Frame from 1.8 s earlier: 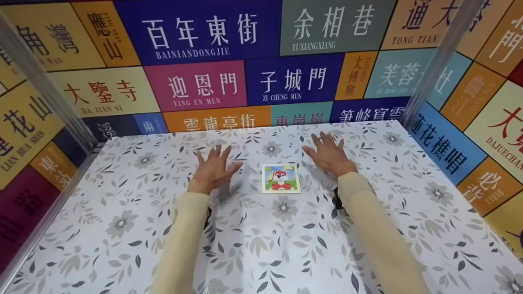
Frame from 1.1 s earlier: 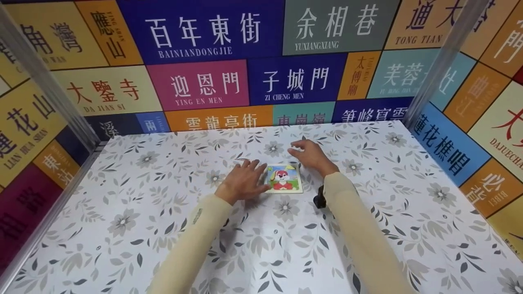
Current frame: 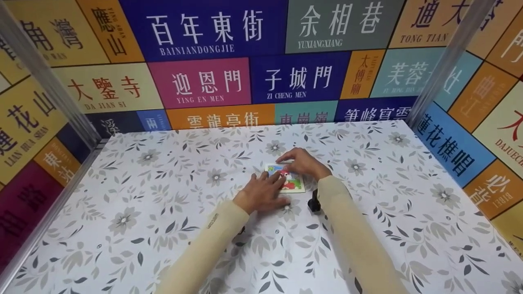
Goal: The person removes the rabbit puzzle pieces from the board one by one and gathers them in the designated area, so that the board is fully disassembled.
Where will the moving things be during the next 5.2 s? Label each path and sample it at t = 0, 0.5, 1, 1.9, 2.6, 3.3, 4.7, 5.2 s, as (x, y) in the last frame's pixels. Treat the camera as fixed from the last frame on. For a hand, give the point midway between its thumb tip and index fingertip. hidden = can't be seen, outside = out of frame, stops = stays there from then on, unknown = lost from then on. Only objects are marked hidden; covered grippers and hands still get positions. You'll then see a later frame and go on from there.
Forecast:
green and blue corner puzzle piece: (275, 170) (275, 170) (275, 170) (274, 169) (274, 169) (273, 169) (273, 168) (277, 154)
right hand: (286, 162) (286, 164) (287, 164) (287, 164) (285, 163) (283, 162) (282, 161) (287, 148)

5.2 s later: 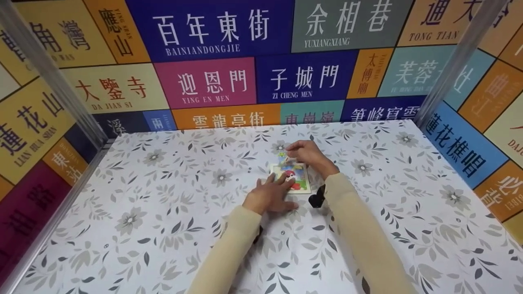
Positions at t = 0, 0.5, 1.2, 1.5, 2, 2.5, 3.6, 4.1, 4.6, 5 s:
green and blue corner puzzle piece: (283, 154) (308, 156) (320, 166) stops
right hand: (293, 148) (318, 148) (328, 159) (327, 160) (322, 153) (304, 152) (296, 163) stops

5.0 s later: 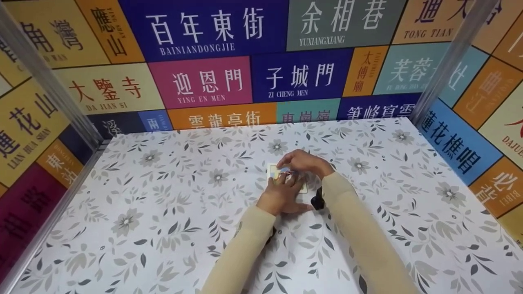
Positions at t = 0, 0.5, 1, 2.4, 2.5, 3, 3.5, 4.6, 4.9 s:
blue puzzle piece with red rabbit ears: (286, 170) (286, 170) (286, 171) (328, 164) (327, 166) (326, 166) (328, 166) hidden hidden
right hand: (292, 164) (294, 165) (295, 166) (336, 155) (336, 157) (337, 160) (334, 157) (300, 166) (300, 167)

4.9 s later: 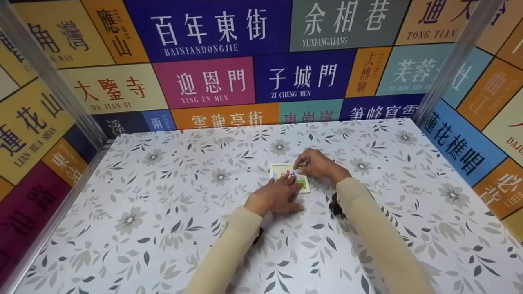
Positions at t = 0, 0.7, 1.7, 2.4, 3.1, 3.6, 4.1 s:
blue corner puzzle piece with yellow sun: (299, 171) (299, 170) (321, 159) (351, 165) (348, 168) stops
right hand: (302, 168) (303, 168) (327, 152) (358, 156) (352, 161) (352, 162) (339, 152)

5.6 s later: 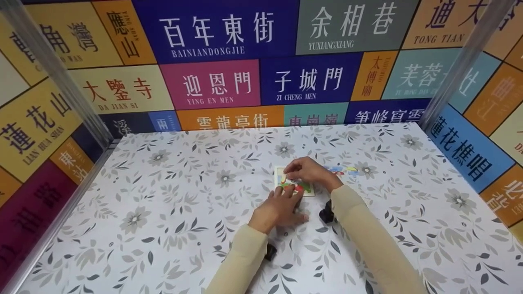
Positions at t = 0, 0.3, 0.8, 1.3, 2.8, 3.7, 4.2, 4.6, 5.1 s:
green and blue edge puzzle piece: (281, 178) (281, 179) (282, 177) (298, 168) (327, 182) hidden hidden hidden hidden
right hand: (292, 170) (292, 174) (291, 172) (308, 162) (333, 178) (304, 165) (299, 170) stops

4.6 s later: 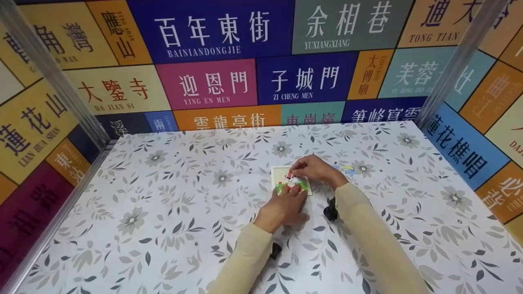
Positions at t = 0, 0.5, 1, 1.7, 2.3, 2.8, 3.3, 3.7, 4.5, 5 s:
rabbit face puzzle piece: (291, 177) (292, 177) (292, 178) (291, 177) (290, 178) (292, 176) (318, 170) (338, 180) stops
right hand: (297, 169) (296, 169) (296, 170) (296, 169) (295, 169) (297, 167) (324, 159) (341, 167) (343, 176) (340, 174)

